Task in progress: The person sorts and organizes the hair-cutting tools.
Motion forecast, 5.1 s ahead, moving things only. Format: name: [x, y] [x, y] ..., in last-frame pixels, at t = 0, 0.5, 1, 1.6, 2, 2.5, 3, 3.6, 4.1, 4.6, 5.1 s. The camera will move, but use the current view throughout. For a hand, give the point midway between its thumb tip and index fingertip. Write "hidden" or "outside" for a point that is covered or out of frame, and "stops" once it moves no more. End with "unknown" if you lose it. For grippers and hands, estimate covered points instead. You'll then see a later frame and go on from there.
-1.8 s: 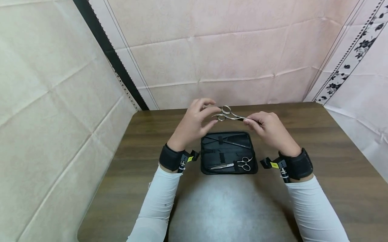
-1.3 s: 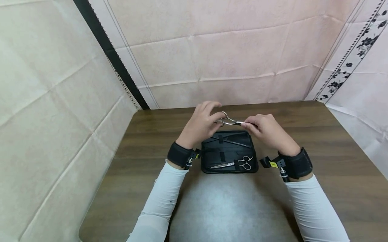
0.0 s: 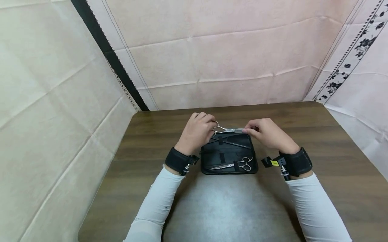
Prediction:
silver thinning scissors: [226, 130] [210, 137] [197, 149] [195, 155] [198, 156] [203, 157] [204, 157] [206, 157] [209, 157] [211, 157] [213, 157]
left hand: [213, 128] [195, 137] [181, 149] [181, 154] [183, 155] [186, 158] [186, 157] [189, 158] [193, 159] [195, 158] [198, 158]
right hand: [243, 133] [248, 137] [248, 151] stops

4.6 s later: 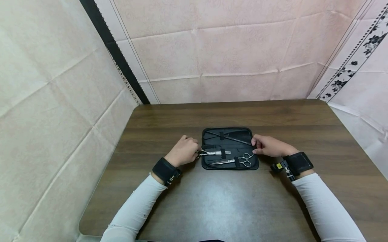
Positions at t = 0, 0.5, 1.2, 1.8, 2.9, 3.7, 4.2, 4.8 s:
silver thinning scissors: [213, 153] [215, 153] [217, 153] [218, 153] [221, 153] stops
left hand: [197, 154] [199, 154] [203, 154] [204, 153] [207, 153] stops

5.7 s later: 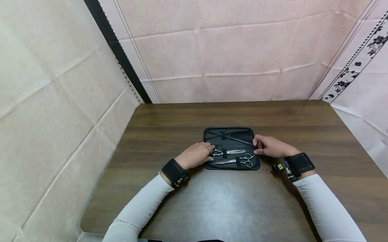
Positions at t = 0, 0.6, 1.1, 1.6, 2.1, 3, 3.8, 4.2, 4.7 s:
right hand: [253, 149] [253, 149] [253, 149] [253, 149] [255, 142] [251, 132] [252, 129] [252, 125] [250, 123]

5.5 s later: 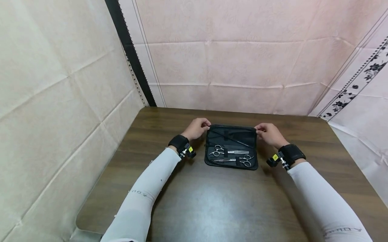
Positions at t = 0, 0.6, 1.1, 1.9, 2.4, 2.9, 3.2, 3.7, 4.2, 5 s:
black zippered tool case: [232, 147] [231, 152] [231, 155] stops
left hand: [209, 127] [208, 136] [207, 146] [208, 159] [211, 161] [215, 159] [213, 161] [213, 161] [204, 146] [203, 148]
right hand: [254, 131] [257, 140] [256, 151] [252, 164] [242, 164] [242, 164] [241, 164] [230, 163] stops

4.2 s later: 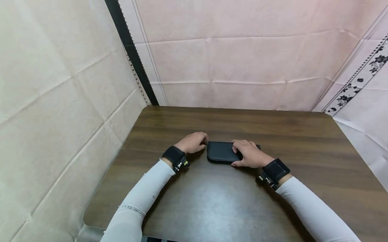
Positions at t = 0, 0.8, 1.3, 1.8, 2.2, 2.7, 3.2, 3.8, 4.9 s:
left hand: [206, 144] [205, 146] [205, 147] [204, 148] [202, 149] [201, 150] [201, 150] [201, 152] [201, 155]

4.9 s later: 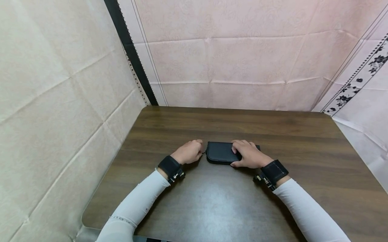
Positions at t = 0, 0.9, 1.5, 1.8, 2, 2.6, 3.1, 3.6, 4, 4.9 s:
black zippered tool case: [232, 153] [232, 153] [231, 153] [229, 152] [229, 152] [228, 148] [229, 145] [232, 139] stops
left hand: [200, 155] [200, 157] [217, 144] [215, 148] [215, 149] [220, 149] [222, 152] [227, 145] stops
right hand: [233, 160] [232, 160] [240, 158] [240, 155] [240, 151] [238, 142] [233, 161] [227, 166] [228, 165] [230, 167]

